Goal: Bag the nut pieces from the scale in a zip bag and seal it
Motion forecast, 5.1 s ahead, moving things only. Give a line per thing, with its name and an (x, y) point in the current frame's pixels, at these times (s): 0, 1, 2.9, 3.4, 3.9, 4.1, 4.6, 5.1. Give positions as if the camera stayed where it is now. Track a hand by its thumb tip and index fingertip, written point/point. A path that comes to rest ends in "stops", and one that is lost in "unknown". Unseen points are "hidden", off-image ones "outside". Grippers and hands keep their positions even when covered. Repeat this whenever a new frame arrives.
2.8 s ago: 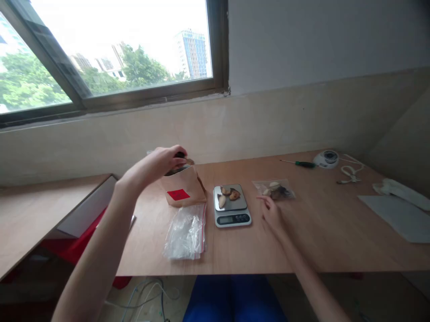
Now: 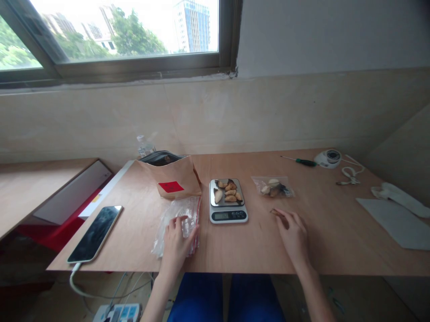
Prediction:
clear zip bag with red seal: (181, 224) (196, 221) (203, 213) (207, 216) (206, 217) (207, 217) (204, 216) (205, 214)
pale oval nut piece: (218, 196) (218, 196) (218, 195) (223, 186) hidden hidden hidden hidden
bunch of brown nut pieces: (231, 196) (231, 196) (205, 211) (207, 212) hidden hidden hidden hidden
left hand: (194, 225)/(188, 219) (180, 220)/(182, 230) (188, 216)/(194, 218) (194, 215)/(198, 218) (193, 218)/(195, 219) (191, 216)/(195, 218) (188, 222)/(190, 222) (189, 218)/(193, 220)
right hand: (277, 216)/(274, 211) (224, 214)/(220, 218) (217, 197)/(216, 191) (219, 192)/(226, 181) (207, 217)/(208, 224) (212, 218)/(206, 222) (224, 187)/(223, 177) (230, 184)/(227, 182)

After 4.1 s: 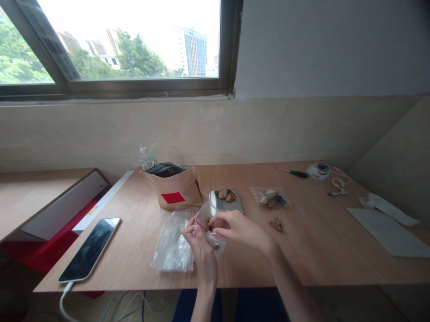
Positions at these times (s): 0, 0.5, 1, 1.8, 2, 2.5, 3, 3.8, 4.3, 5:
clear zip bag with red seal: (210, 227) (208, 226) (208, 224) (206, 224) (205, 224) (208, 224) (209, 223) (224, 240) (227, 242) (230, 235)
dark-edged tan nut piece: (222, 194) (222, 194) (222, 194) (231, 198) (233, 198) (211, 214) hidden hidden hidden hidden
right hand: (216, 228)/(210, 232) (224, 197)/(223, 187) (230, 194)/(227, 192) (229, 198)/(228, 192) (233, 201)/(230, 196) (215, 200)/(209, 192) (217, 234)/(219, 206) (242, 223)/(231, 223) (253, 225)/(248, 225) (249, 228)/(247, 215)

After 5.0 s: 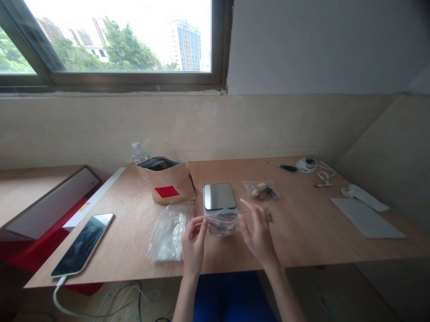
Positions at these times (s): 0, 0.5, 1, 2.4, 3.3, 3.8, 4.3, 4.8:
clear zip bag with red seal: (222, 224) (218, 228) (218, 228) (216, 228) (217, 233) (212, 231) (213, 231) (222, 233)
left hand: (207, 222)/(208, 220) (211, 224)/(216, 222) (211, 223)/(216, 220) (206, 224)/(209, 225) (216, 227)/(218, 227) (205, 225)/(208, 226) (203, 223)/(204, 224) (200, 212)/(208, 222)
right hand: (239, 217)/(238, 205) (217, 221)/(219, 224) (220, 217)/(221, 224) (227, 220)/(227, 225) (225, 220)/(222, 227) (224, 219)/(222, 226) (232, 218)/(230, 225) (243, 215)/(242, 219)

